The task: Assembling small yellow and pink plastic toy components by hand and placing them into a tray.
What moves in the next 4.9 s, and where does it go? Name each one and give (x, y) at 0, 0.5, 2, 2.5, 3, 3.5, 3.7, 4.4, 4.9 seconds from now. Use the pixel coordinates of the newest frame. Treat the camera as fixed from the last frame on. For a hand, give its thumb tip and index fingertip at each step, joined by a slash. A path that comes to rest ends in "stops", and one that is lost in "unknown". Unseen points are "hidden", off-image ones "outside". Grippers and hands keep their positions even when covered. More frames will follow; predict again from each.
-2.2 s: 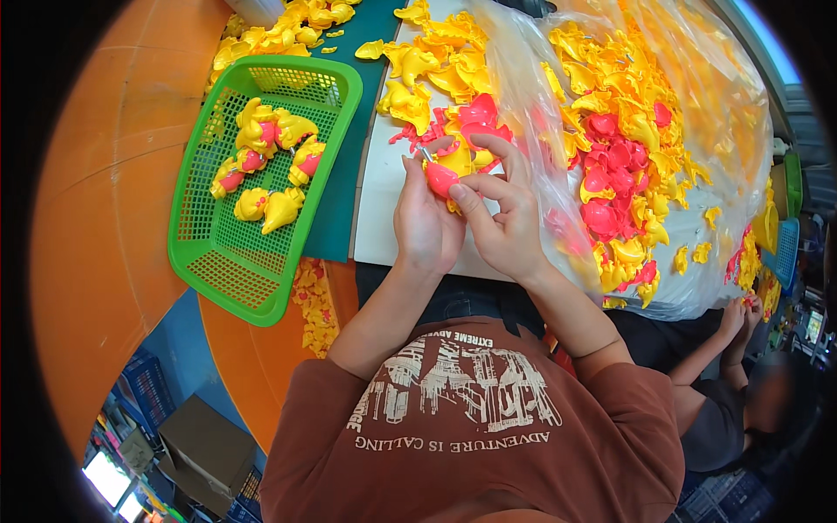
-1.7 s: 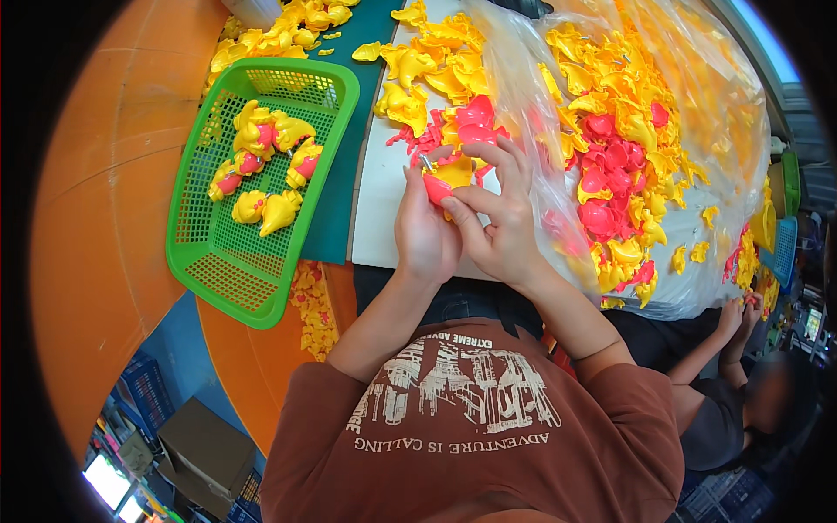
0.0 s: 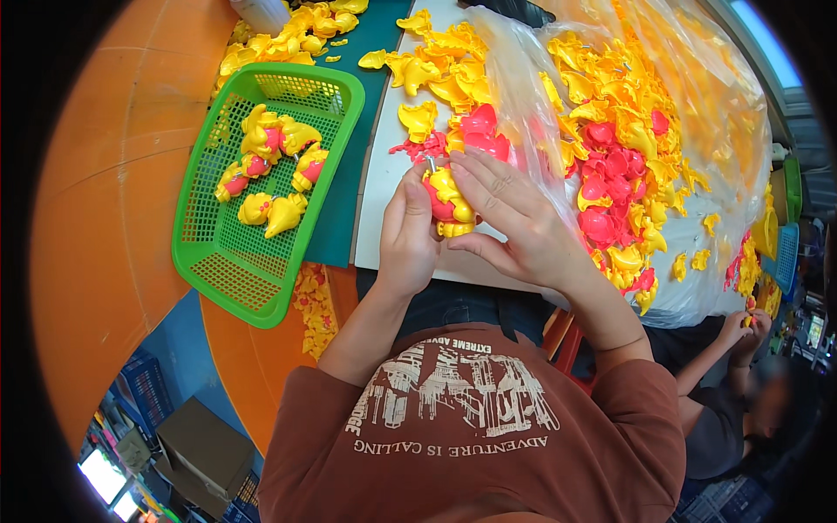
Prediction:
yellow toy body with metal pin: (449, 203) (454, 207) (462, 205) (463, 210) (294, 142) (320, 128) stops
pink oval belly piece: (439, 204) (447, 213) (438, 225) (394, 190) (355, 160) (323, 136) stops
yellow toy half shell: (456, 194) (461, 199) (465, 215) (464, 216) (297, 146) hidden hidden hidden hidden
yellow toy half shell: (418, 120) (418, 120) (418, 120) (418, 120) (418, 120) (428, 149) (435, 155) hidden hidden
left hand: (403, 175)/(442, 155) (409, 180)/(449, 158) (469, 222)/(459, 176) (472, 222)/(452, 186) (279, 172)/(313, 134) (424, 182)/(408, 131) (424, 179)/(407, 137) (419, 183)/(420, 168) (425, 160)/(426, 141)
right hand: (457, 245)/(453, 169) (465, 250)/(458, 172) (485, 206)/(481, 151) (492, 174)/(478, 189) (457, 133)/(463, 111) (439, 182)/(435, 162) (451, 194)/(445, 173) (592, 52)/(598, 41) (542, 56)/(542, 41)

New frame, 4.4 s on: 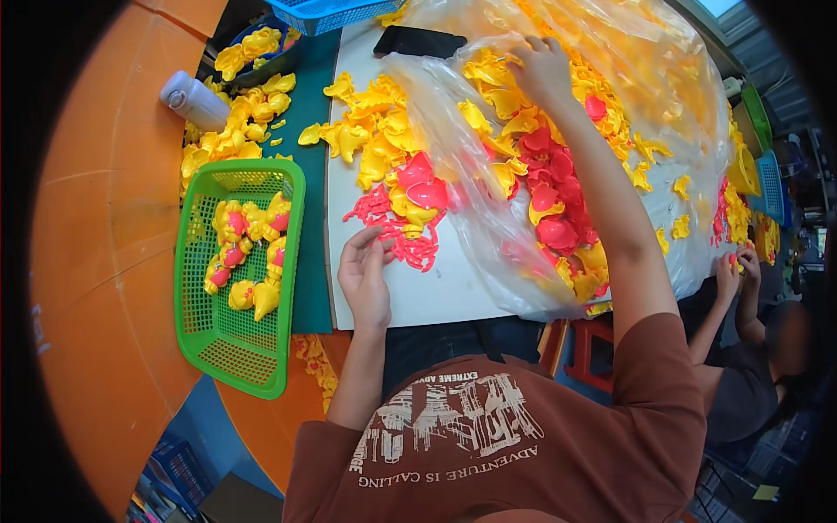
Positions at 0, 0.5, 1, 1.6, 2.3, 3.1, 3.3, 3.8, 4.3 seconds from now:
yellow toy body with metal pin: hidden (435, 101) (394, 244) (406, 255) (402, 265) (381, 240) (385, 238) stops
small pink spine strip: hidden hidden (424, 208) (396, 237) (393, 244) hidden hidden hidden hidden
pink oval belly piece: hidden hidden hidden hidden (418, 198) (429, 190) (391, 235) (385, 246) (381, 249)
left hand: (376, 243)/(374, 228) (371, 224)/(369, 204) (393, 238)/(394, 225) (406, 242)/(408, 228) (401, 251)/(403, 237) (353, 234)/(375, 214) (346, 232)/(378, 208) (349, 235)/(383, 202) unknown
right hand: (510, 61)/(513, 48) (452, 89)/(448, 74) (431, 216)/(423, 209) (418, 241)/(406, 233) (410, 255)/(397, 241) (439, 206)/(434, 193) (416, 230)/(414, 220) (402, 245)/(405, 242) (401, 246)/(404, 243)

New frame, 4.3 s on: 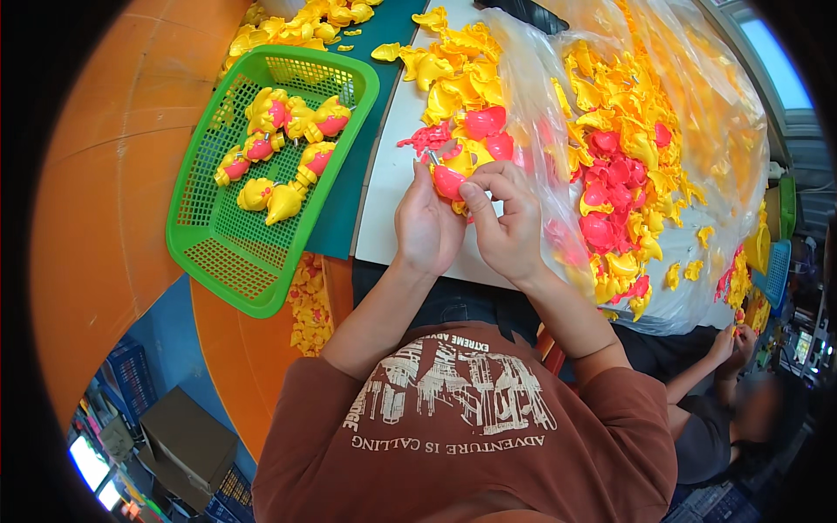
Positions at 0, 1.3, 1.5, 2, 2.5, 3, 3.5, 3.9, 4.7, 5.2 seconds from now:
yellow toy body with metal pin: (455, 173) (398, 167) (403, 169) (433, 177) (464, 188) (473, 194) (473, 195) (470, 191) (487, 205) (489, 203)
pink oval belly piece: (449, 183) (387, 174) (390, 176) (420, 173) (457, 184) (469, 191) (469, 196) (464, 196) (460, 207) hidden
yellow toy half shell: hidden (441, 100) (437, 79) (455, 160) (491, 183) (489, 189) (487, 190) (482, 189) (492, 212) (493, 210)
right hand: (466, 188)/(468, 186) (426, 122)/(437, 111) (419, 106)/(438, 85) (481, 181)/(474, 137) (488, 216)/(497, 157) (486, 224)/(492, 163) (484, 224)/(488, 163) (489, 229)/(484, 172) (520, 190)/(499, 166) (525, 171)/(499, 164)

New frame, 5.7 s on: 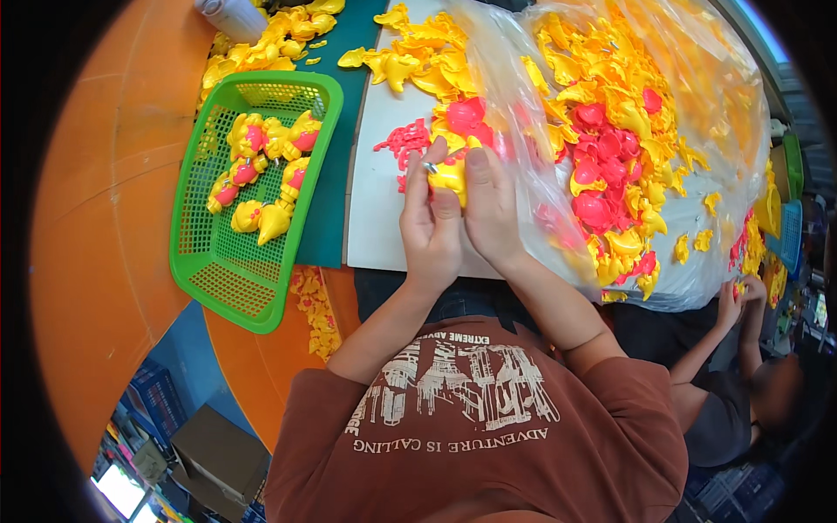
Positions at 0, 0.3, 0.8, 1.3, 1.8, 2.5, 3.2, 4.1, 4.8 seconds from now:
yellow toy body with metal pin: (449, 179) (431, 179) (451, 191) (459, 186) (442, 168) (238, 187) stops
small pink spine strip: (455, 158) (432, 160) (456, 178) (462, 173) hidden hidden hidden hidden hidden
pink oval belly piece: hidden hidden (439, 205) (445, 203) (354, 191) (244, 185) stops
yellow toy half shell: (450, 183) (433, 181) (454, 195) (463, 190) (443, 171) hidden hidden hidden hidden
yellow toy body with metal pin: hidden hidden hidden hidden hidden hidden hidden (498, 122) (431, 190)
left hand: (445, 181)/(440, 149) (428, 185)/(432, 164) (462, 209)/(443, 175) (469, 207)/(440, 171) (428, 180)/(423, 152) (395, 176)/(397, 163) (396, 179)/(391, 168) (457, 184)/(430, 145) (428, 184)/(431, 173)
right hand: (466, 154)/(447, 159) (455, 153)/(441, 160) (478, 132)/(453, 171) (479, 118)/(458, 155) (462, 152)/(435, 165) (575, 68)/(577, 60) (548, 66)/(558, 68) (506, 102)/(510, 92) (482, 176)/(482, 166)

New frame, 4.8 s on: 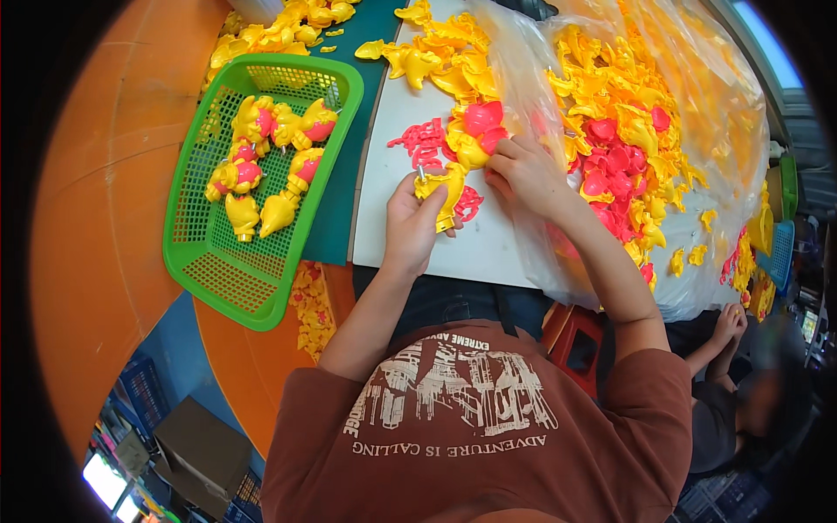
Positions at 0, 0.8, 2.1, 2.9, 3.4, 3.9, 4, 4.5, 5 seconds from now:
yellow toy body with metal pin: (443, 191) (454, 215) (435, 183) (441, 182) (449, 182) (457, 188) (455, 183) (417, 183) (435, 192)
pink oval belly piece: (493, 140) (493, 140) (460, 165) (446, 188) (443, 191) (441, 203) (441, 196) (403, 189) (426, 195)
left hand: (441, 185)/(444, 174) (465, 211)/(464, 188) (431, 167)/(436, 157) (394, 164)/(442, 148) (401, 167)/(448, 148) (411, 169)/(456, 153) (409, 172)/(452, 157) (375, 170)/(413, 166) (393, 166)/(435, 153)
right hand: (493, 180)/(493, 170) (460, 201)/(467, 184) (479, 186)/(477, 176) (461, 202)/(454, 193) (457, 208)/(452, 201) (458, 220)/(456, 212) (457, 214)/(456, 204) (454, 169)/(472, 135) (442, 227)/(445, 168)

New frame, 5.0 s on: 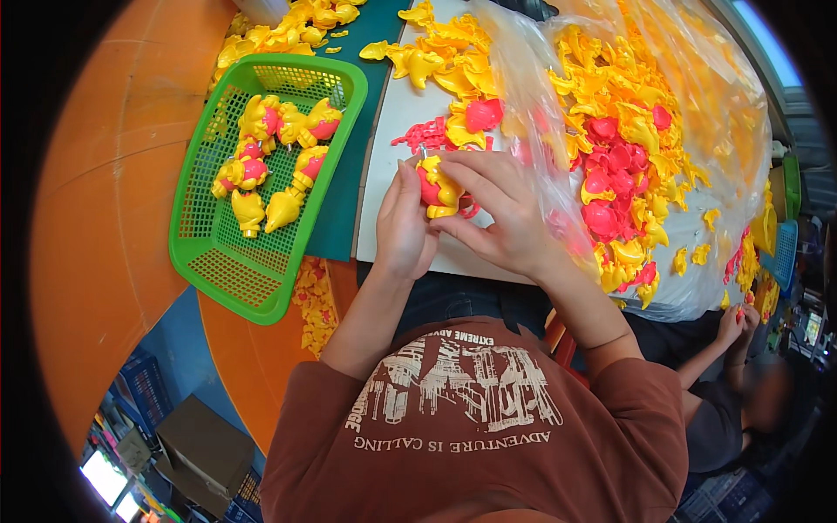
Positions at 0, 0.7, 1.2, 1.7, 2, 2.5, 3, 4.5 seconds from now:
yellow toy body with metal pin: (437, 188) (441, 200) (456, 202) (463, 194) (454, 196) (431, 179) (311, 140) (268, 154)
small pink spine strip: hidden hidden (462, 185) (464, 177) (457, 180) (427, 160) hidden hidden
pink oval belly piece: (428, 190) (423, 200) (432, 219) hidden hidden hidden hidden hidden
yellow toy half shell: (447, 184) (449, 203) (460, 210) (466, 200) (455, 200) (433, 183) (314, 144) (270, 153)
left hand: (396, 162)/(437, 150) (442, 196)/(446, 162) (467, 223)/(454, 168) (475, 215)/(455, 163) (464, 206)/(449, 169) (440, 194)/(424, 161) (284, 169)/(320, 124) (455, 180)/(465, 169)
right hand: (444, 222)/(447, 164) (461, 233)/(455, 173) (487, 178)/(468, 157) (485, 163)/(466, 154) (475, 160)/(465, 168) (457, 142)/(432, 154) (550, 81)/(554, 63) (475, 182)/(462, 170)

